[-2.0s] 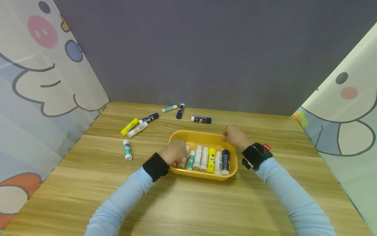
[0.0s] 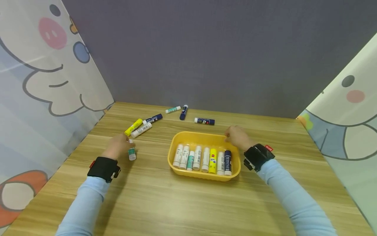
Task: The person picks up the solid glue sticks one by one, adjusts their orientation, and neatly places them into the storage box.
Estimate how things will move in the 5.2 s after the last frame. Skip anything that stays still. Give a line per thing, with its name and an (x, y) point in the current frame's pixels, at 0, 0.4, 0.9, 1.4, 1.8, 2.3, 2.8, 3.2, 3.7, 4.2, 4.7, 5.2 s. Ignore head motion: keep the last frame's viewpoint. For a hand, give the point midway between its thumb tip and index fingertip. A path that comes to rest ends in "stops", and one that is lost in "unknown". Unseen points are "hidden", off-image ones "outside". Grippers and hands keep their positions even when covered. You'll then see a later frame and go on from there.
teal and white glue stick: (132, 151) (129, 150) (129, 151) (130, 149) (142, 143) (175, 142) (187, 154) (189, 155) stops
left hand: (128, 146) (127, 152) (127, 152) (128, 152) (141, 146) (175, 146) (188, 157) (191, 155) (191, 157) (190, 159) (190, 154) (183, 143)

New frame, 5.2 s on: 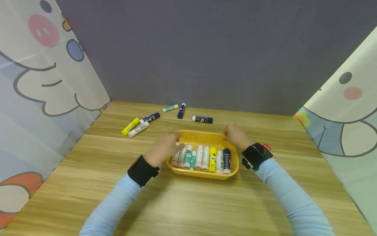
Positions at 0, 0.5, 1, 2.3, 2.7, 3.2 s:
white glue stick: (138, 129) (138, 129) (140, 128) (144, 129) (156, 126) (176, 135)
left hand: (181, 142) (152, 128) (137, 128) (141, 130) (157, 126) (175, 135)

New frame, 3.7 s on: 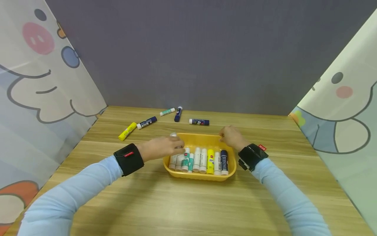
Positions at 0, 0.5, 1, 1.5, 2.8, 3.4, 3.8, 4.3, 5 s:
white glue stick: (174, 144) (177, 154) (174, 155) stops
left hand: (177, 153) (175, 162) (173, 165) (171, 163) (166, 130) (134, 122) (125, 129) (125, 132) (123, 132)

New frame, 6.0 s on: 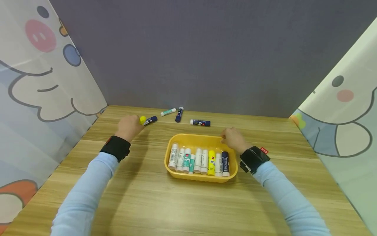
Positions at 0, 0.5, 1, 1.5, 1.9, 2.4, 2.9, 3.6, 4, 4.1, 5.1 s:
yellow glue stick: (140, 122) (168, 135) (182, 145) (181, 151) (181, 156) (180, 163) (180, 162) (180, 158) stops
left hand: (136, 127) (164, 141) (179, 151) (182, 156) (182, 155) (186, 156) (187, 155) (177, 139) (153, 124) (150, 122) (144, 122)

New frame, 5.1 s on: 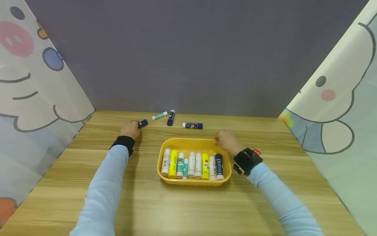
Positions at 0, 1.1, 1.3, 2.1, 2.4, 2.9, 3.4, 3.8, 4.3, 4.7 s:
navy glue stick with white base: (139, 125) (140, 124) (139, 125) (147, 125) (152, 128) (167, 138) (179, 148) (183, 152) stops
left hand: (135, 127) (135, 126) (136, 125) (144, 125) (149, 127) (163, 139) (174, 151) (177, 157) (180, 162) (182, 164)

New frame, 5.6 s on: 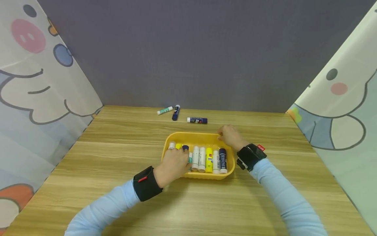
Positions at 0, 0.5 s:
navy glue stick with white base: (185, 151) (190, 158)

